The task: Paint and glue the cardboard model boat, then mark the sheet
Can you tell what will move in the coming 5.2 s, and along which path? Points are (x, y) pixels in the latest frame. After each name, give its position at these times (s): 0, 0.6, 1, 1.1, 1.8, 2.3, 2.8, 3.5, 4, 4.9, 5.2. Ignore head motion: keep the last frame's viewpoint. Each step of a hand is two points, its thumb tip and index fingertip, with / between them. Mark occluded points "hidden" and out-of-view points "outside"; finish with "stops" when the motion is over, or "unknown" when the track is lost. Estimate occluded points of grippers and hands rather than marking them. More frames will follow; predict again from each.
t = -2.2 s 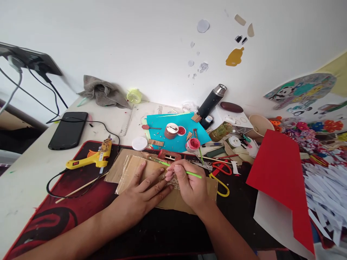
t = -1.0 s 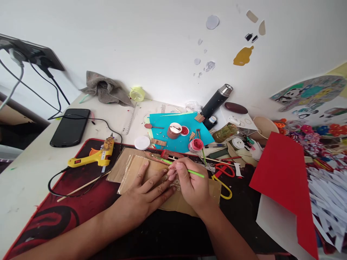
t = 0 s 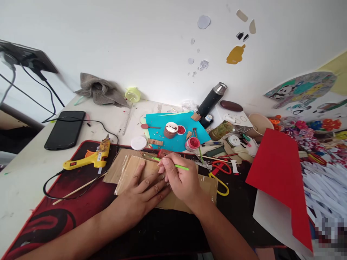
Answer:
green paintbrush: (167, 163) (170, 167) (193, 173) (199, 176) (202, 180) (212, 181) (205, 180) (213, 182) (209, 182) (221, 182) (210, 181)
right hand: (164, 158)/(158, 169) (168, 164)/(159, 172) (195, 167)/(182, 177) (201, 170)/(189, 180) (204, 174)/(191, 183) (220, 178)/(206, 185) (208, 174)/(194, 182) (218, 176)/(204, 186) (217, 178)/(202, 186) (229, 178)/(214, 186) (216, 177)/(202, 185)

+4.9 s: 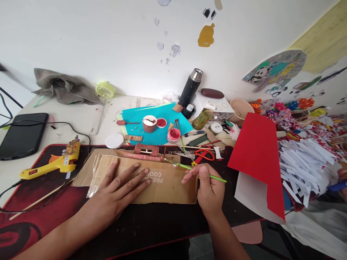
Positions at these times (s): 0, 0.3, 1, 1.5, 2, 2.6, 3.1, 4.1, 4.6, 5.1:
green paintbrush: (195, 170) (184, 170) (185, 171) (200, 171) (200, 172) (197, 171) (204, 170) (202, 168) (205, 168) (203, 171)
right hand: (202, 165)/(189, 175) (188, 165)/(176, 175) (191, 166)/(179, 176) (209, 166)/(196, 175) (210, 166)/(196, 175) (207, 165)/(194, 175) (213, 164)/(200, 173) (211, 162)/(199, 171) (213, 162)/(202, 172) (212, 164)/(200, 174)

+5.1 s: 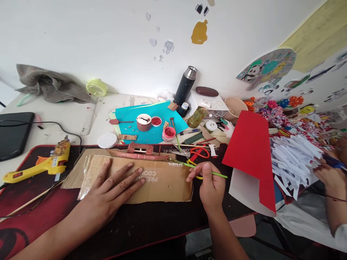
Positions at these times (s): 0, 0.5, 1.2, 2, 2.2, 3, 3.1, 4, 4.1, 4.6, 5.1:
green paintbrush: (197, 168) (191, 168) (192, 167) (192, 163) (194, 164) (198, 166) (198, 167) (192, 167) (190, 166) (183, 167) (178, 165)
right hand: (206, 161)/(194, 172) (200, 161)/(187, 173) (201, 160)/(189, 172) (199, 153)/(189, 168) (201, 153)/(191, 167) (207, 159)/(196, 170) (206, 160)/(194, 171) (199, 160)/(187, 171) (198, 161)/(186, 172) (191, 160)/(180, 172) (184, 158)/(173, 170)

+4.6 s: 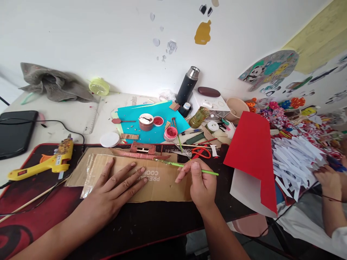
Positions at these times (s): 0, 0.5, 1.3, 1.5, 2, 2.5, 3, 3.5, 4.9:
green paintbrush: (185, 167) (181, 165) (178, 164) (174, 164) (160, 162) (169, 164) (153, 161) (160, 163) (125, 152)
right hand: (194, 160)/(182, 171) (187, 158)/(175, 170) (186, 158)/(174, 169) (181, 158)/(170, 169) (164, 157)/(153, 168) (172, 158)/(162, 169) (156, 155)/(146, 169) (163, 157)/(154, 169) (121, 147)/(118, 160)

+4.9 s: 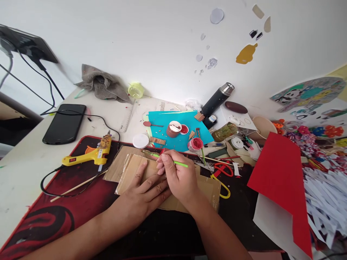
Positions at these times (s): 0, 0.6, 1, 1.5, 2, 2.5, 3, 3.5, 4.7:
green paintbrush: (166, 159) (176, 165) (163, 157) (172, 163) (168, 165) (184, 169) (190, 173) (194, 174) (183, 169)
right hand: (164, 154)/(158, 165) (174, 159)/(164, 169) (160, 152)/(155, 163) (170, 158)/(164, 169) (166, 160)/(160, 171) (185, 163)/(176, 175) (194, 167)/(181, 179) (198, 168)/(186, 179) (186, 162)/(176, 174)

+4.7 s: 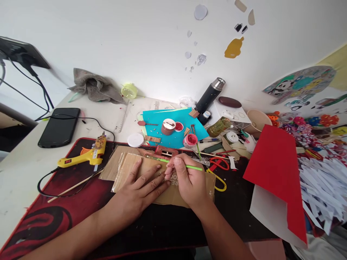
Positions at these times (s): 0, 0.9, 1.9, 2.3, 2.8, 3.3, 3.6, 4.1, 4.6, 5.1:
green paintbrush: (174, 163) (188, 169) (200, 175) (210, 177) (218, 180) (221, 180) (217, 179) stops
cardboard sheet with white lettering: (163, 181) (163, 181) (163, 181) (163, 181) (163, 181) (163, 181) (163, 182) (158, 200) (116, 139) (123, 108)
left hand: (158, 195)/(171, 182) (155, 195)/(170, 182) (155, 195)/(170, 182) (156, 196)/(170, 182) (155, 196)/(170, 182) (155, 196)/(170, 182) (155, 198)/(170, 183) (149, 222)/(166, 204) (101, 156)/(121, 132) (119, 108)/(123, 106)
right hand: (176, 156)/(167, 169) (193, 162)/(182, 174) (207, 170)/(194, 179) (219, 172)/(205, 182) (229, 175)/(213, 183) (233, 176)/(216, 184) (228, 175)/(213, 184) stops

